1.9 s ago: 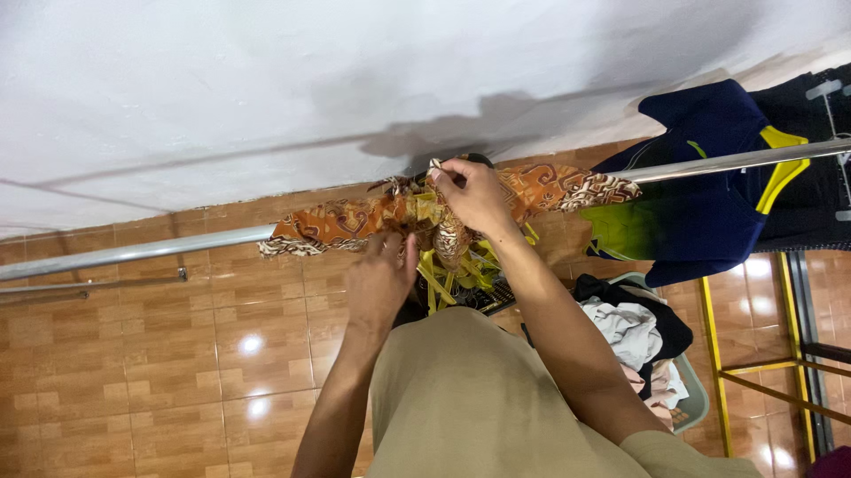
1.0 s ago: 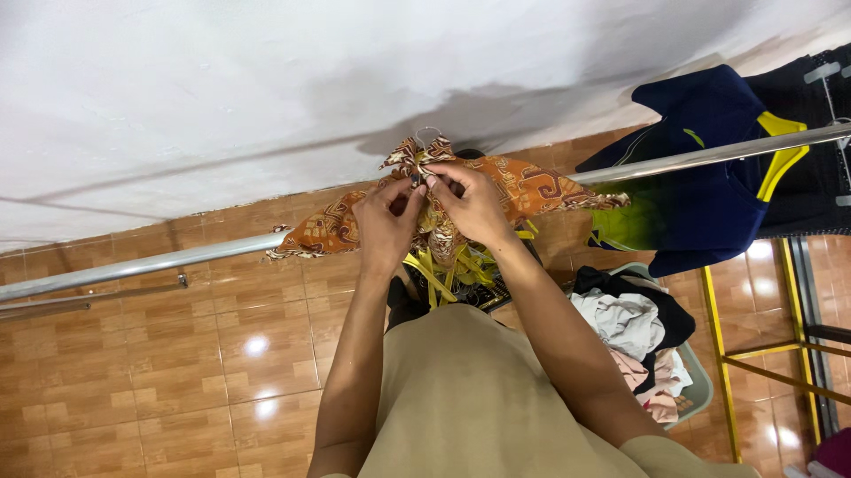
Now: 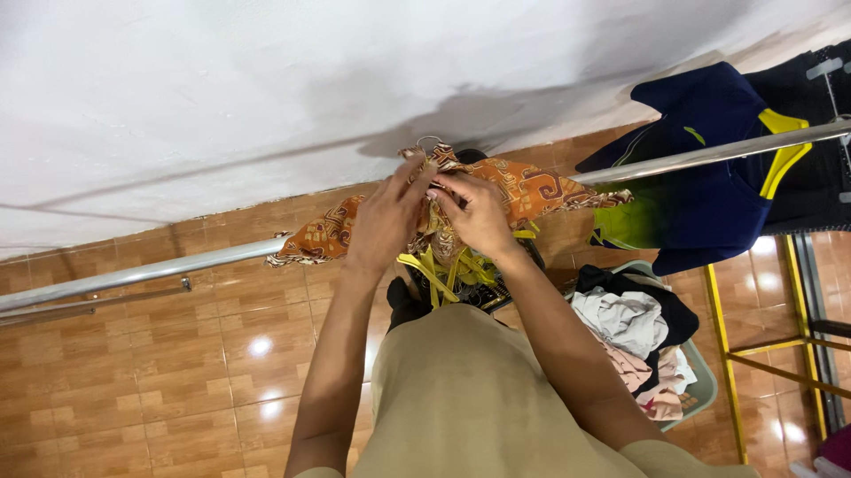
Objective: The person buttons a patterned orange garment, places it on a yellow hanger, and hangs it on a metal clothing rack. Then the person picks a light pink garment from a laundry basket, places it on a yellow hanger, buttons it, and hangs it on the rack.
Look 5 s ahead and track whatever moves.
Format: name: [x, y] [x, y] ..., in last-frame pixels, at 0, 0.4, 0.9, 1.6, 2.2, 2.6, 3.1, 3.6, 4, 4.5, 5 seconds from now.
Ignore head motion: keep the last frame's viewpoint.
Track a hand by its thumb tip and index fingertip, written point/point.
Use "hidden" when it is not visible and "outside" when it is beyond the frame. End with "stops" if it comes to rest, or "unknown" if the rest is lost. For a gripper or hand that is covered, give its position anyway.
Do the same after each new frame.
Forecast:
left hand: [422, 205]/[430, 172] [423, 199]/[425, 181] [429, 193]/[428, 182] [430, 195]/[426, 183] [419, 190]/[418, 174] [418, 233]/[410, 229] [427, 227]/[422, 222] [425, 226]/[419, 220] [433, 231]/[432, 230] [439, 242]/[436, 240] [442, 242]/[437, 237]
right hand: [432, 195]/[431, 177] [443, 188]/[440, 172] [445, 193]/[441, 178] [443, 191]/[446, 183] [433, 195]/[438, 182] [455, 228]/[465, 216] [460, 231]/[466, 233] [467, 228]/[469, 220] [460, 235]/[460, 233] [454, 239]/[451, 228] [457, 242]/[450, 230]

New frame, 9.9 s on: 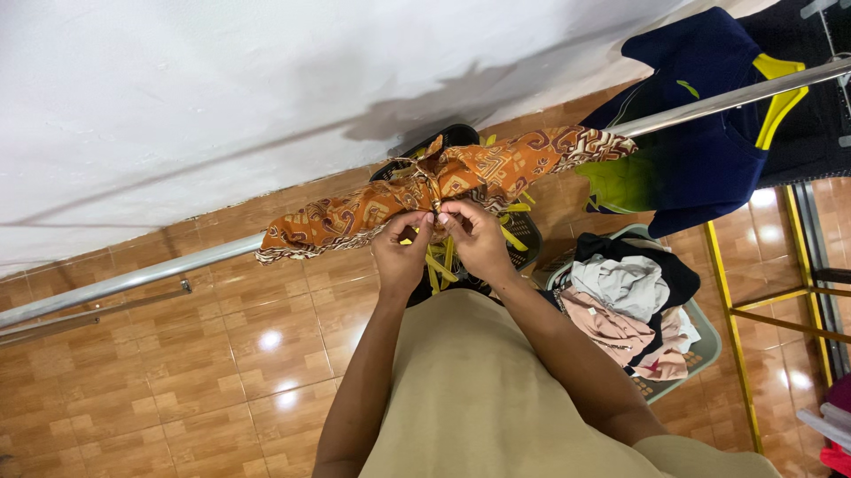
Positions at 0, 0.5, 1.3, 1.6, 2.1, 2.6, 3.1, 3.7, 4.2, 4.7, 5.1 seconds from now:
orange patterned shirt: [433, 185] [435, 185] [434, 186] [433, 184] [436, 186] [437, 192] [432, 195] [436, 209] [429, 203] [411, 209] [419, 207]
left hand: [430, 218]/[427, 212] [435, 221]/[430, 216] [433, 216]/[428, 214] [430, 222]/[423, 219] [434, 228]/[430, 226] [432, 231]/[434, 231] [430, 232]/[430, 236] [438, 239]/[433, 227] [431, 243]/[429, 240] [422, 261]/[420, 253] [427, 260]/[428, 249]
right hand: [441, 217]/[440, 212] [446, 218]/[441, 210] [440, 221]/[447, 203] [439, 222]/[447, 215] [446, 221]/[457, 217] [437, 252]/[441, 238] [434, 265]/[443, 259] [461, 263]/[466, 259] [471, 245]/[467, 243] [431, 265]/[435, 257] [443, 266]/[438, 258]

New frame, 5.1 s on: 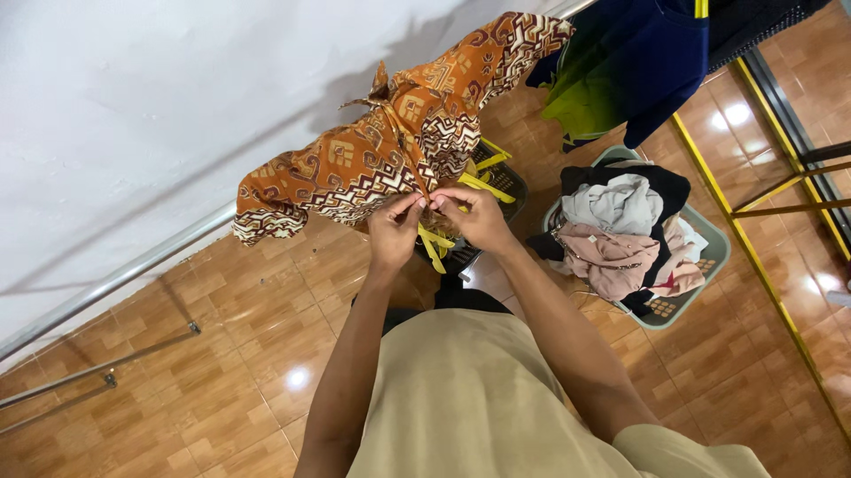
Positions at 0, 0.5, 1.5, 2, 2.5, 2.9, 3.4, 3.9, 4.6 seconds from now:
left hand: [421, 201]/[419, 190] [419, 199]/[419, 194] [417, 200]/[416, 199] [428, 215]/[428, 210] [433, 218]/[428, 220] [425, 225]/[416, 222] [421, 206]/[410, 198] [423, 194]/[412, 186] [432, 228]/[427, 224]
right hand: [438, 200]/[431, 196] [428, 202]/[429, 197] [427, 203]/[423, 199] [438, 224]/[427, 207] [446, 219]/[447, 210] [459, 221]/[459, 212] [460, 212]/[462, 204] [460, 211]/[462, 203] [445, 224]/[448, 217]

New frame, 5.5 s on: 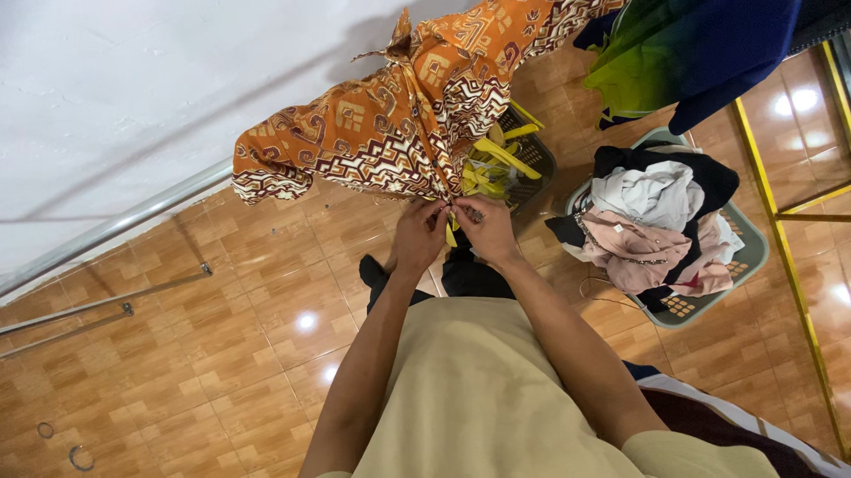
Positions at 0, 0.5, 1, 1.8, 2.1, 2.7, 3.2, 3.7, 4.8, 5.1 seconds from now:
orange patterned shirt: [410, 113] [409, 112] [411, 109] [406, 110] [396, 113] [385, 117] [382, 123] [391, 122] [397, 130] [397, 127]
left hand: [448, 210]/[445, 203] [448, 211]/[449, 205] [447, 204]/[445, 202] [444, 206]/[443, 211] [450, 223]/[442, 220] [435, 208]/[421, 202] [435, 218]/[427, 211] [446, 232]/[441, 228] stops
right hand: [455, 210]/[456, 201] [454, 212]/[457, 206] [456, 207]/[458, 203] [452, 229]/[454, 215] [453, 226]/[459, 223] [456, 238]/[457, 226] stops

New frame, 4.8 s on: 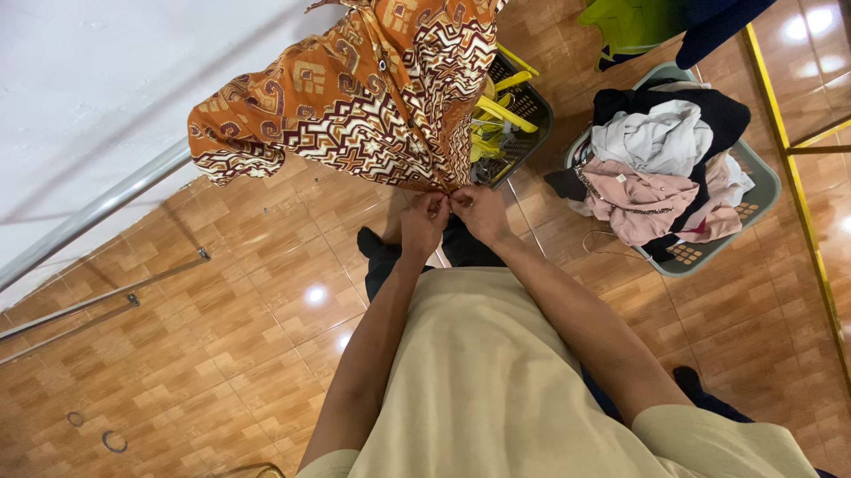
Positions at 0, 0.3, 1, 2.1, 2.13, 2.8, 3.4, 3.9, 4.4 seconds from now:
left hand: [447, 200]/[441, 195] [444, 198]/[438, 195] [444, 197]/[441, 195] [442, 198]/[441, 201] [442, 198]/[441, 201] [445, 198]/[443, 200] [437, 177]/[436, 179] [456, 202]/[443, 182] [451, 188]/[433, 176]
right hand: [453, 203]/[454, 199] [450, 204]/[453, 197] [455, 198]/[452, 197] [451, 203]/[451, 198] [452, 204]/[451, 198] [456, 201]/[452, 201] [448, 197]/[455, 178] [468, 173]/[463, 161] [455, 208]/[463, 191]

